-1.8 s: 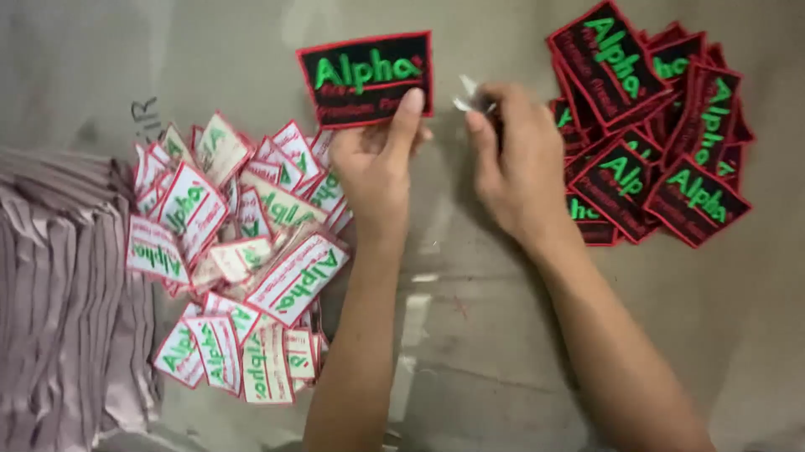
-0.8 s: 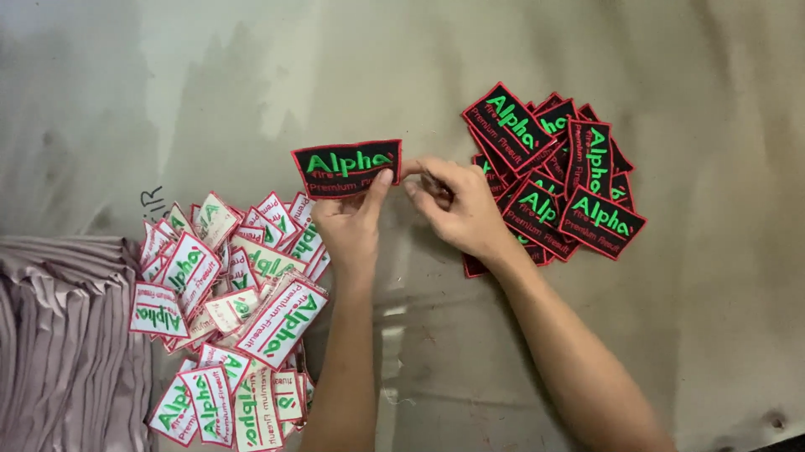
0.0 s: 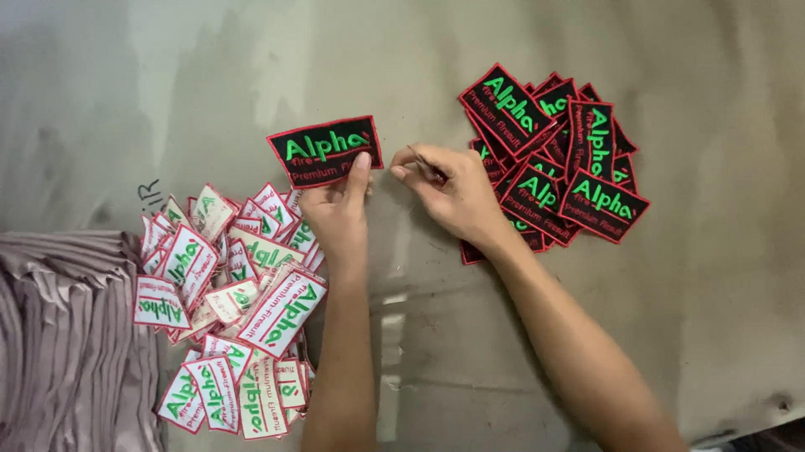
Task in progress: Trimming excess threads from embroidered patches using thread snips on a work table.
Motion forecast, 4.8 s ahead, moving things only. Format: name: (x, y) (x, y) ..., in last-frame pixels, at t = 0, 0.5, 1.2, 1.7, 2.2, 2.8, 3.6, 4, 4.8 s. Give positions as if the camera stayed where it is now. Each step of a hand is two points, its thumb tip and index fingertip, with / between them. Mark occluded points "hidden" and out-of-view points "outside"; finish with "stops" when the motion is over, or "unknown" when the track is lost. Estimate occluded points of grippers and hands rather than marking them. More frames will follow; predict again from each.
black Alpha patch with red border: (326, 151) (349, 150) (330, 152) (339, 153) (334, 155) (327, 150) (332, 143) (326, 149) (317, 143)
metal thread snips: (428, 168) (427, 162) (440, 166) (429, 181) (417, 206) (420, 156) (402, 166) (412, 159) (407, 157)
left hand: (367, 157)/(365, 171) (385, 157)/(382, 162) (361, 161)/(367, 172) (377, 165)/(374, 178) (366, 167)/(368, 178) (361, 165)/(366, 175) (383, 160)/(371, 158) (384, 159)/(371, 156) (366, 149)/(363, 146)
right hand: (397, 169)/(389, 168) (396, 166)/(397, 168) (430, 159)/(424, 142) (400, 169)/(393, 167) (387, 187)/(380, 184) (408, 166)/(420, 140) (395, 173)/(404, 156) (399, 167)/(411, 143) (398, 168)/(406, 144)

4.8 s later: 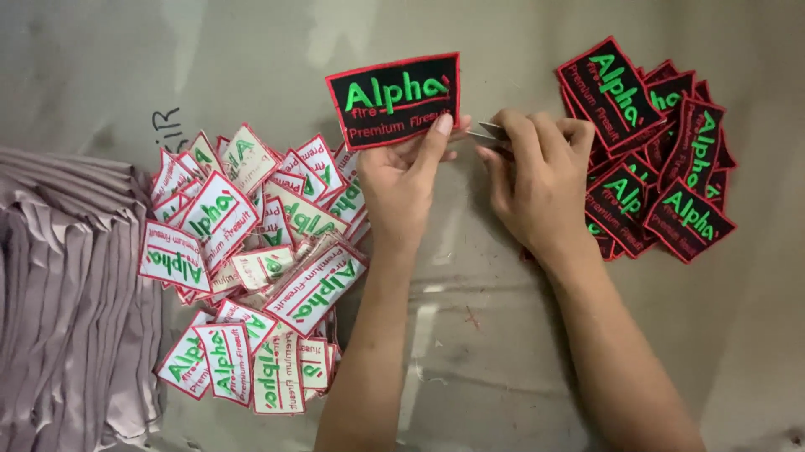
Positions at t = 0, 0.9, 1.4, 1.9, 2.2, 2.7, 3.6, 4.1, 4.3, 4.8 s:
black Alpha patch with red border: (395, 100) (410, 98) (421, 98) (429, 99) (434, 97) (443, 99) (443, 84) (435, 80) (434, 78) (424, 84)
metal thread snips: (492, 136) (490, 138) (525, 135) (500, 131) (497, 126) (500, 125) (484, 135) (503, 124) (493, 126) (494, 123)
left hand: (455, 119)/(448, 114) (467, 131)/(450, 115) (458, 132)/(454, 128) (454, 134)/(454, 131) (455, 138)/(454, 135) (467, 135)/(468, 133) (460, 127)/(448, 113) (449, 126)/(443, 114) (446, 126)/(444, 117) (443, 122)/(438, 109)
right hand: (477, 146)/(494, 120) (479, 145)/(486, 131) (509, 140)/(519, 121) (483, 140)/(500, 109) (486, 134)/(502, 103) (493, 137)/(501, 111) (482, 144)/(486, 125) (493, 134)/(510, 108) (484, 136)/(502, 112) (483, 133)/(499, 113)

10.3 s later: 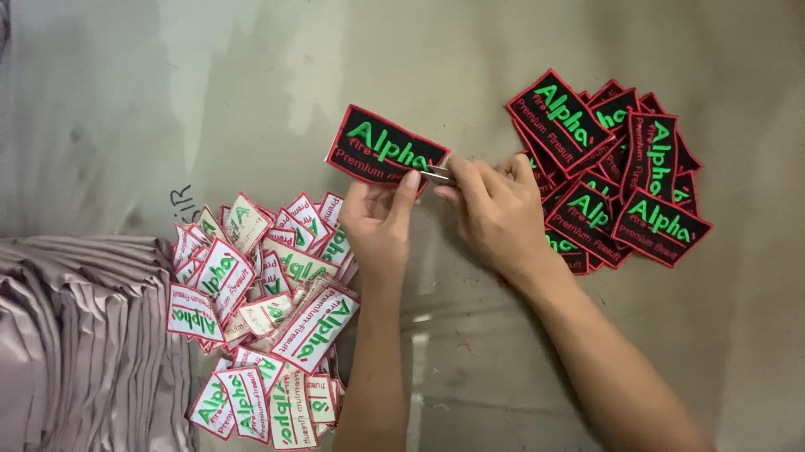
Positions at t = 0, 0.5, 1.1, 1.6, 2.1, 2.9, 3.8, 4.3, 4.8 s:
black Alpha patch with red border: (386, 151) (386, 148) (385, 148) (395, 152) (399, 170) (402, 178) (408, 166) (419, 166) (576, 207)
metal thread snips: (440, 175) (437, 182) (435, 182) (465, 170) (456, 182) (448, 186) (454, 177) (478, 176) (649, 179)
pile of black Alpha patches: (605, 173) (605, 173) (605, 173) (605, 173) (605, 173) (605, 173) (605, 173) (605, 173) (580, 200)
left hand: (419, 176)/(404, 169) (414, 173)/(403, 167) (410, 175)/(399, 165) (422, 179)/(407, 164) (428, 183)/(410, 178) (419, 190)/(424, 194) (426, 178)/(430, 176) (417, 168)/(435, 183) (444, 169)/(461, 162)
right hand: (437, 185)/(447, 166) (435, 191)/(441, 165) (440, 193)/(444, 183) (454, 178)/(467, 161) (440, 198)/(462, 177) (440, 194)/(456, 182) (440, 189)/(460, 175) (446, 176)/(466, 173) (630, 200)/(658, 188)

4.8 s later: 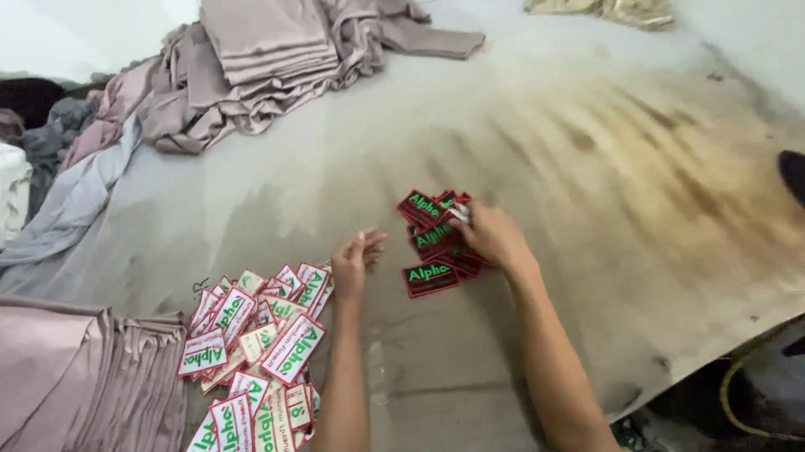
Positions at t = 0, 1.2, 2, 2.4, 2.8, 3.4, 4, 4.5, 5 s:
black Alpha patch with red border: (436, 237) (484, 185) (533, 120) (532, 129) stops
metal thread snips: (462, 215) (591, 212) (593, 206) (560, 210) (452, 228) (449, 224) (451, 223) (454, 223) (454, 230)
pile of black Alpha patches: (445, 241) (501, 178) (560, 111) (547, 137) stops
white Alpha patch with red border: (203, 353) (203, 353) (203, 353) (203, 353) (203, 353) (203, 353) (220, 325) (234, 301) (401, 241)
left hand: (365, 232)/(376, 232) (535, 213)/(487, 176) (564, 142)/(527, 107) (439, 246)/(439, 226) (318, 295)/(299, 274) (285, 262)/(281, 251) (242, 307)/(219, 291) (256, 293)/(239, 290) (400, 232)/(399, 224)
right hand: (456, 225)/(470, 220) (590, 202)/(576, 204) (594, 195)/(584, 199) (558, 201)/(561, 198) (450, 235)/(450, 216) (449, 232)/(448, 214) (454, 234)/(450, 218) (454, 229)/(452, 217) (442, 224)/(437, 226)

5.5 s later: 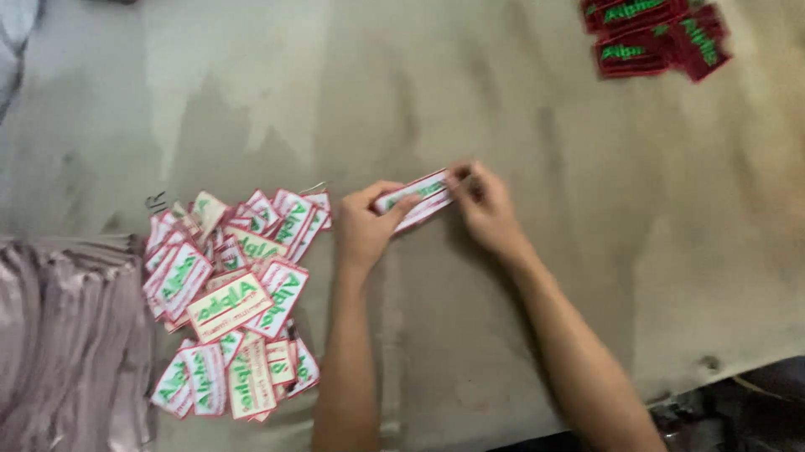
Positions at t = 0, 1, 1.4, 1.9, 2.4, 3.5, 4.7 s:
metal thread snips: (472, 185) (515, 166) (532, 167) (514, 173) (528, 169) (523, 171) (450, 188)
white Alpha patch with red border: (416, 201) (453, 158) (472, 146) (453, 155) (468, 148) (459, 155) (451, 177)
left hand: (418, 201)/(408, 194) (438, 206)/(446, 206) (384, 180)/(378, 160) (404, 184)/(413, 187) (382, 185)/(366, 144) (385, 174)/(381, 164) (415, 186)/(423, 180)
right hand: (448, 181)/(447, 178) (490, 161)/(481, 163) (509, 155)/(497, 155) (494, 161)/(486, 163) (511, 154)/(505, 159) (504, 158)/(499, 162) (447, 196)/(459, 184)

